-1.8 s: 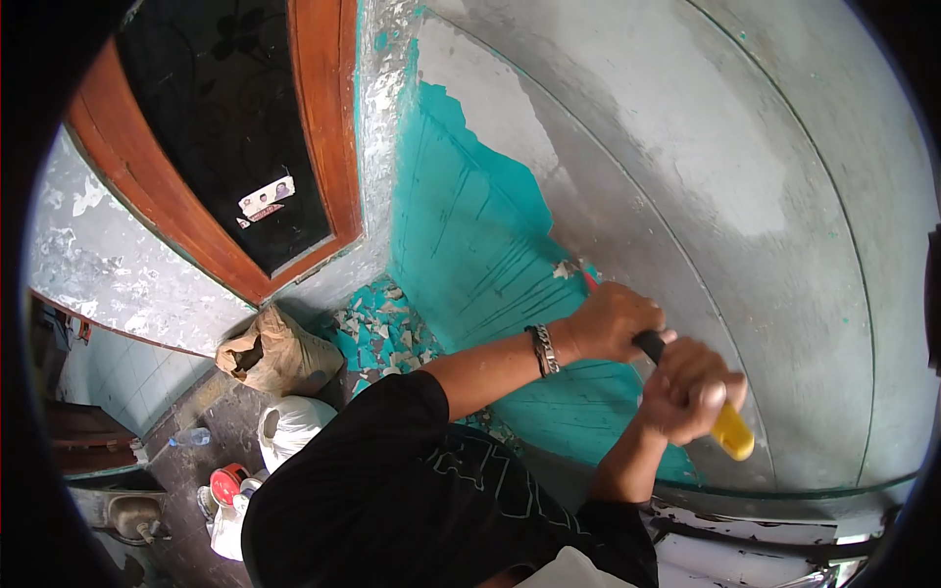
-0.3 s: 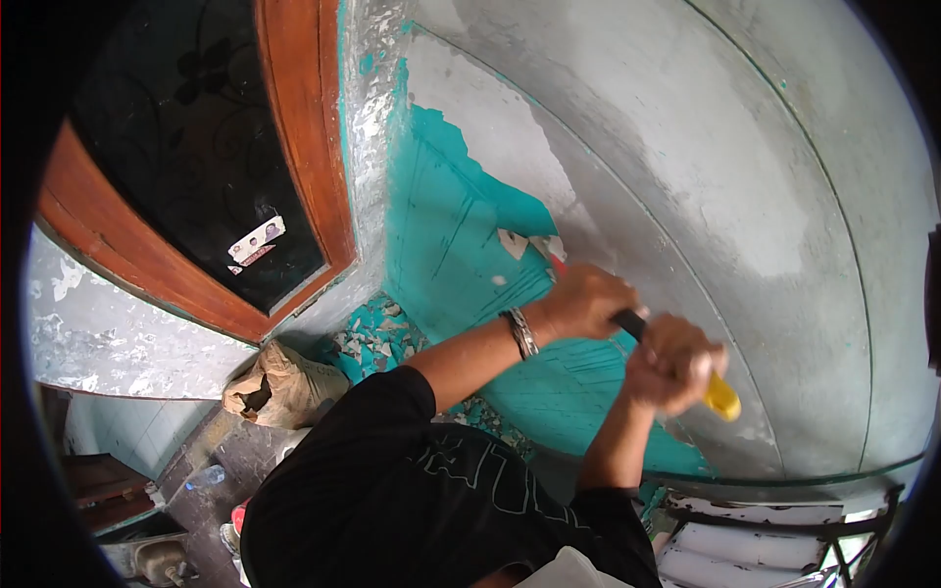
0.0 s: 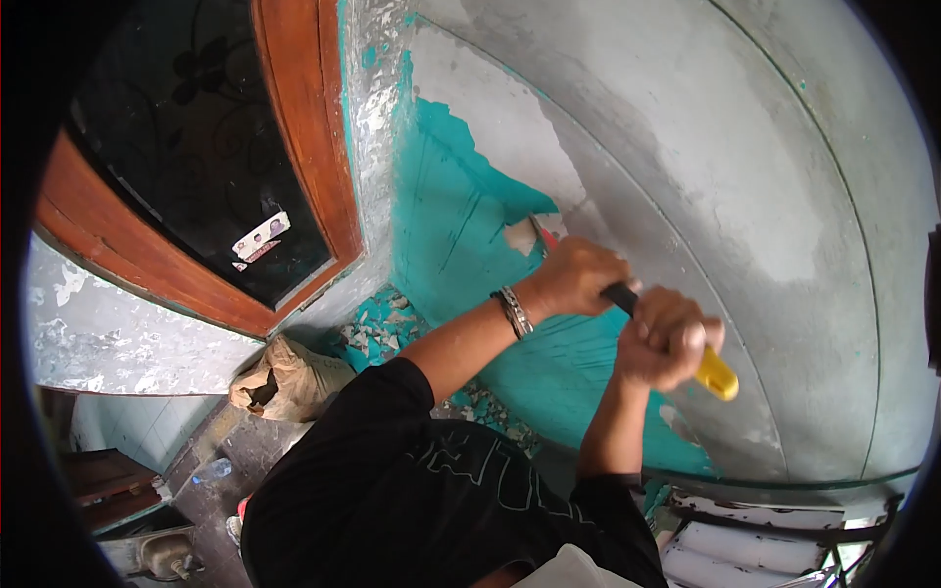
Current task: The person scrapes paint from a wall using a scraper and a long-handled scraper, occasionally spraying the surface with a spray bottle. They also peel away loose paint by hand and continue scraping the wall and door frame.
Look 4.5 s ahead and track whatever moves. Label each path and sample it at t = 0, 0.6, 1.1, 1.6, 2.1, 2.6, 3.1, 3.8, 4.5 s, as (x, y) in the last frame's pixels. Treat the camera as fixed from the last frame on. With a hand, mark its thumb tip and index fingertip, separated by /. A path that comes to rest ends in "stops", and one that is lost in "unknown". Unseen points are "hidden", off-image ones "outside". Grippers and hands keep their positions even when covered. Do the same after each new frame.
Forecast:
long-handled scraper with yellow grip: (620, 297) (608, 286) (594, 274) (554, 258) (560, 249) (563, 260) (506, 222) (562, 433) (543, 429)
left hand: (632, 292)/(614, 287) (621, 271)/(596, 269) (612, 258)/(584, 254) (574, 238)/(549, 241) (584, 238)/(551, 237) (588, 241)/(558, 242) (518, 210)/(501, 213) (569, 427)/(587, 426) (530, 442)/(525, 425)
right hand: (697, 324)/(682, 341) (681, 320)/(671, 325) (670, 318)/(662, 320) (604, 310)/(617, 309) (661, 292)/(641, 312) (641, 338)/(621, 346) (559, 223)/(550, 233) (549, 481)/(550, 474) (544, 466)/(573, 450)

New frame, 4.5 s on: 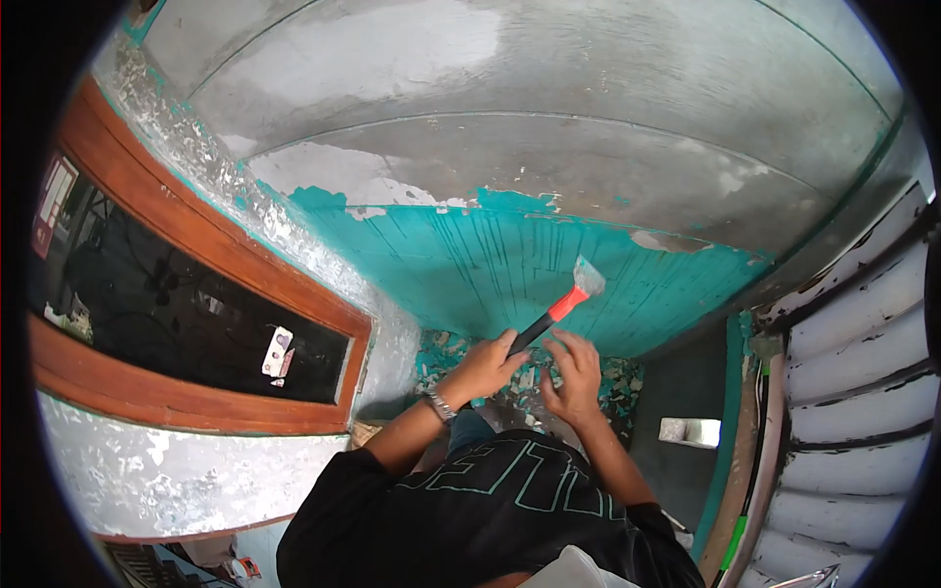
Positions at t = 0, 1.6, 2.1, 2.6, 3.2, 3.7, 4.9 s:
long-handled scraper with yellow grip: (529, 335) (412, 215) (356, 229) (370, 213) (438, 212) (386, 220) (413, 215)
left hand: (524, 353)/(513, 342) (298, 205)/(306, 208) (233, 245)/(242, 242) (260, 210)/(258, 216) (335, 204)/(335, 205) (262, 249)/(265, 250) (303, 227)/(299, 220)
right hand: (544, 365)/(552, 331) (436, 207)/(453, 218) (381, 217)/(397, 226) (388, 203)/(405, 213) (460, 207)/(474, 223) (403, 213)/(421, 221) (439, 207)/(457, 220)

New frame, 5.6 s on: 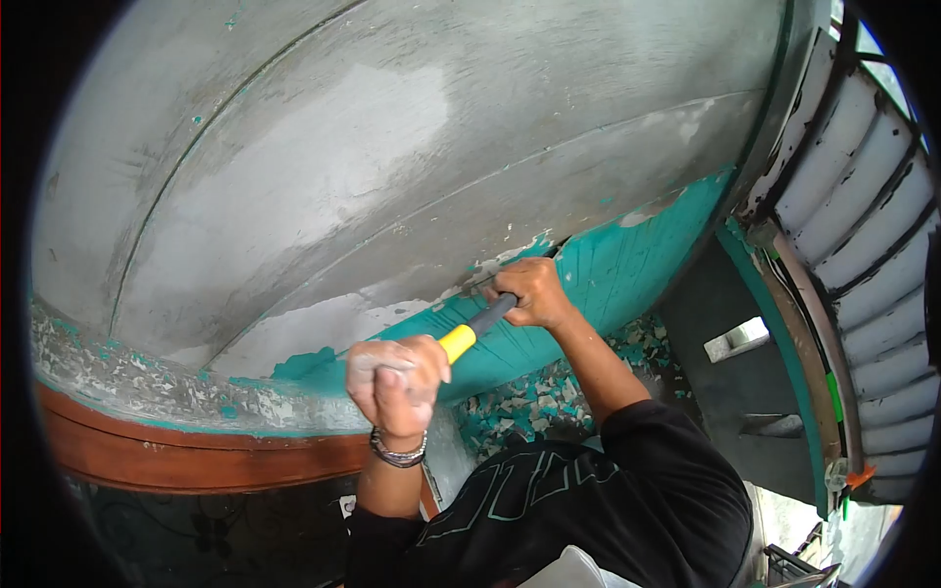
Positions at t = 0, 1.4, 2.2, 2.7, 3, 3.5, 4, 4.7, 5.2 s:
long-handled scraper with yellow grip: (490, 318) (476, 329) (459, 336) (433, 347) (421, 359) (405, 370) (432, 368) (465, 363) (447, 365)
left hand: (388, 394)/(394, 400) (374, 439)/(370, 425) (322, 434)/(333, 417) (320, 439)/(328, 431) (340, 418)/(357, 398) (364, 420)/(361, 395) (390, 417)/(388, 396) (430, 413)/(425, 394) (410, 416)/(403, 398)
right hand: (482, 297)/(505, 298) (459, 304)/(490, 305) (446, 312)/(474, 310) (444, 318)/(455, 313) (433, 329)/(445, 325) (420, 355)/(426, 346) (443, 355)/(452, 344) (472, 343)/(484, 335) (444, 352)/(460, 343)

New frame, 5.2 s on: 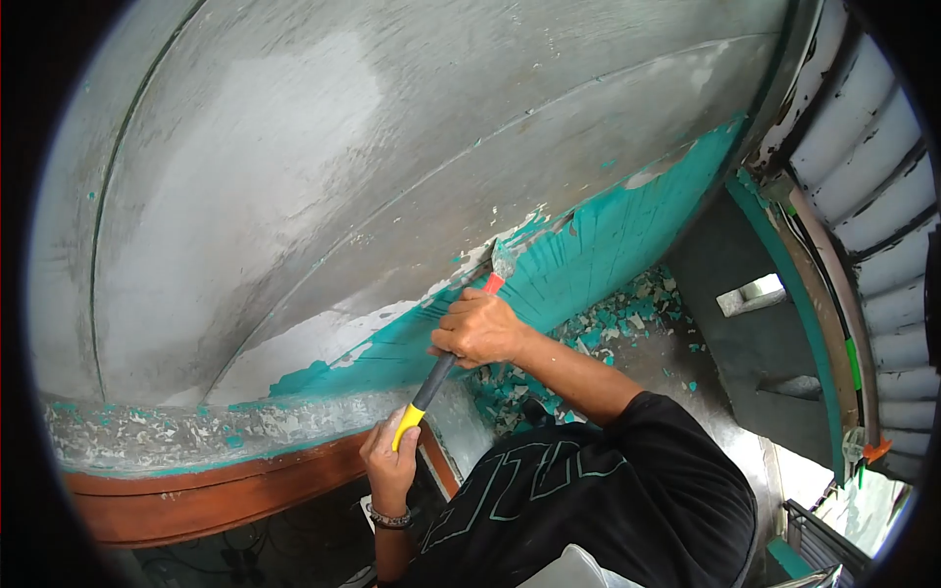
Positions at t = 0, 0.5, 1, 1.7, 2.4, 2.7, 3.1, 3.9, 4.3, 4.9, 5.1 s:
long-handled scraper with yellow grip: (444, 366) (460, 349) (460, 353) (478, 330) (580, 320) (647, 267) (665, 241) (665, 235) (660, 237) (663, 233) (627, 237)
left hand: (413, 426)/(402, 407) (423, 406)/(415, 384) (426, 421)/(411, 398) (431, 402)/(419, 381) (535, 379)/(532, 366) (625, 322)/(619, 300) (630, 226)/(608, 216) (593, 214)/(597, 211) (598, 211)/(599, 209) (602, 206)/(600, 202) (571, 218)/(577, 213)
right hand: (439, 353)/(455, 341) (471, 334)/(477, 324) (469, 330)/(473, 322) (478, 321)/(486, 312) (616, 353)/(627, 318) (632, 323)/(618, 305) (699, 262)/(688, 252) (705, 250)/(682, 230) (711, 253)/(687, 235) (704, 250)/(683, 228) (687, 250)/(666, 225)

